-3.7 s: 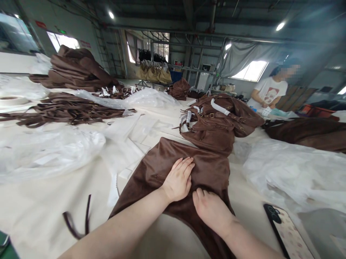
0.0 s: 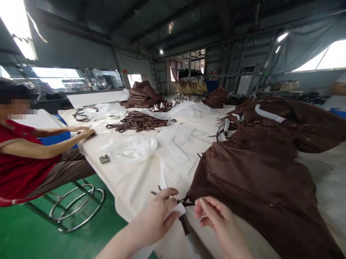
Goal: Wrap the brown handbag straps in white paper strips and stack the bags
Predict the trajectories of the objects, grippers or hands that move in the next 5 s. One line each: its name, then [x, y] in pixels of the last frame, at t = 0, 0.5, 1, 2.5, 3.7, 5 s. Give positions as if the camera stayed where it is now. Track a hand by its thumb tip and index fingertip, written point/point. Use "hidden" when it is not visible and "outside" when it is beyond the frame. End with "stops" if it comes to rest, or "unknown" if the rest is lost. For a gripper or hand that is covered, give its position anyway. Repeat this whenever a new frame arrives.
brown leather handbag: [254, 191] [254, 192] [262, 195] [255, 197] [256, 199] [260, 200]
white paper strip: [177, 210] [199, 254] [181, 216] [169, 237] [168, 242] outside
left hand: [177, 209]/[176, 212] [201, 258]/outside [211, 199]/[206, 203] [177, 237]/[168, 237] [182, 233]/[172, 235] [181, 247]/[168, 251]
right hand: [202, 199]/[196, 206] [196, 213]/[195, 227] [185, 225]/[185, 244] [206, 203]/[206, 206] [201, 208]/[199, 211] [202, 228]/[203, 222]

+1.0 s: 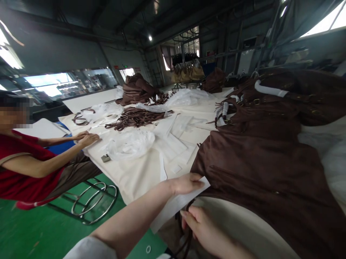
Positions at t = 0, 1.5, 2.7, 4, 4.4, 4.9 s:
brown leather handbag: [259, 176] [251, 179] [252, 181] [257, 182] [254, 181] [257, 182]
white paper strip: [180, 204] [166, 225] [165, 229] [159, 254] [148, 257] [164, 253]
left hand: [208, 186]/[204, 189] [173, 225]/[165, 225] [179, 220]/[170, 222] [179, 233]/[166, 237] [176, 225]/[166, 233] [180, 230]/[169, 244]
right hand: [183, 212]/[185, 229] [202, 190]/[203, 193] [196, 195]/[197, 198] [200, 213]/[201, 208] [201, 213]/[194, 211] [199, 212]/[195, 211]

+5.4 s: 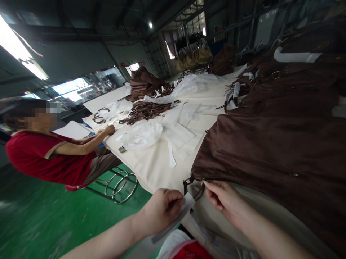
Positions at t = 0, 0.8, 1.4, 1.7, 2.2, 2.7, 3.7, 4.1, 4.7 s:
brown leather handbag: [270, 164] [270, 161] [271, 160] [271, 161] [272, 161] [270, 161] [268, 160] [269, 160] [265, 159]
white paper strip: [174, 221] [178, 213] [180, 212] [180, 211] [182, 209] [183, 211] [182, 214] [183, 214] [201, 180]
left hand: [184, 203]/[178, 214] [193, 187]/[190, 195] [192, 185]/[192, 193] [194, 183]/[193, 190] [195, 182]/[195, 189] [200, 181]/[200, 188] [199, 179]/[201, 184] [198, 179]/[200, 184] [198, 187]/[201, 183]
right hand: [202, 183]/[208, 190] [210, 182]/[208, 191] [213, 183]/[208, 184] [213, 182]/[208, 184] [212, 183]/[205, 182] [212, 182]/[206, 184] [210, 184]/[203, 184] [202, 181]/[203, 193] [200, 179]/[200, 189]

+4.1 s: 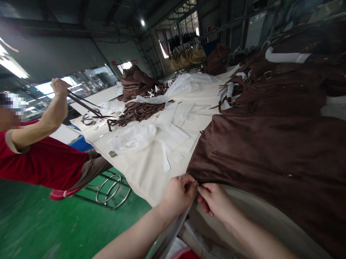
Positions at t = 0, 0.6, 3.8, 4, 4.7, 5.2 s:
brown leather handbag: [265, 162] [261, 162] [262, 160] [259, 159] [254, 160] [260, 164]
white paper strip: [177, 224] [196, 186] [192, 188] [192, 189] [192, 191] [172, 235]
left hand: [194, 185]/[195, 190] [193, 194]/[196, 189] [190, 191]/[192, 200] [189, 195]/[192, 198] [191, 194]/[190, 204] [198, 198]/[198, 207]
right hand: [197, 186]/[198, 199] [195, 185]/[196, 195] [245, 201]/[242, 201] [201, 185]/[201, 193] [193, 191]/[198, 203] [197, 203]/[197, 210]

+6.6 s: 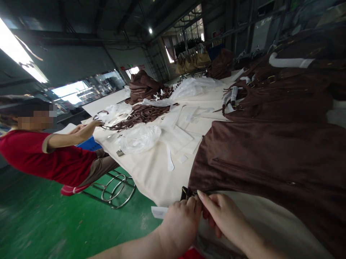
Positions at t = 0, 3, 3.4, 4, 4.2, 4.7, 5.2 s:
brown leather handbag: [265, 167] [234, 158] [222, 149] stops
white paper strip: hidden hidden hidden hidden outside outside [201, 189]
left hand: [195, 216]/[200, 206] [274, 147]/[264, 148] [227, 167]/[225, 147] [229, 163]/[236, 149] [229, 163]/[236, 149] [232, 168]/[240, 147] [203, 192]/[197, 163]

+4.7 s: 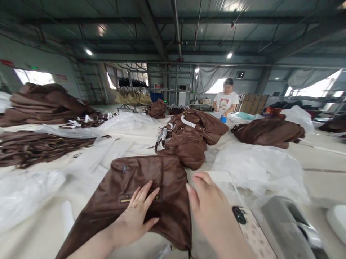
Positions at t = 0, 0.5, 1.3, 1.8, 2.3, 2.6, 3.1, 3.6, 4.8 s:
brown leather handbag: [143, 198] [143, 198] [143, 198] [141, 204] [139, 205] [134, 211] [140, 210] [139, 210] [142, 208]
white paper strip: [221, 177] outside outside outside outside outside outside outside outside
left hand: [154, 214]/[160, 189] outside/[103, 231] [127, 234]/[124, 241] [153, 226]/[153, 235] outside outside outside outside outside
right hand: [192, 187]/[190, 182] outside [158, 218]/[155, 223] [154, 221]/[155, 237] [130, 235]/[129, 240] [139, 221]/[138, 223] [146, 211]/[146, 212] [144, 212]/[145, 213] [141, 216]/[142, 219]

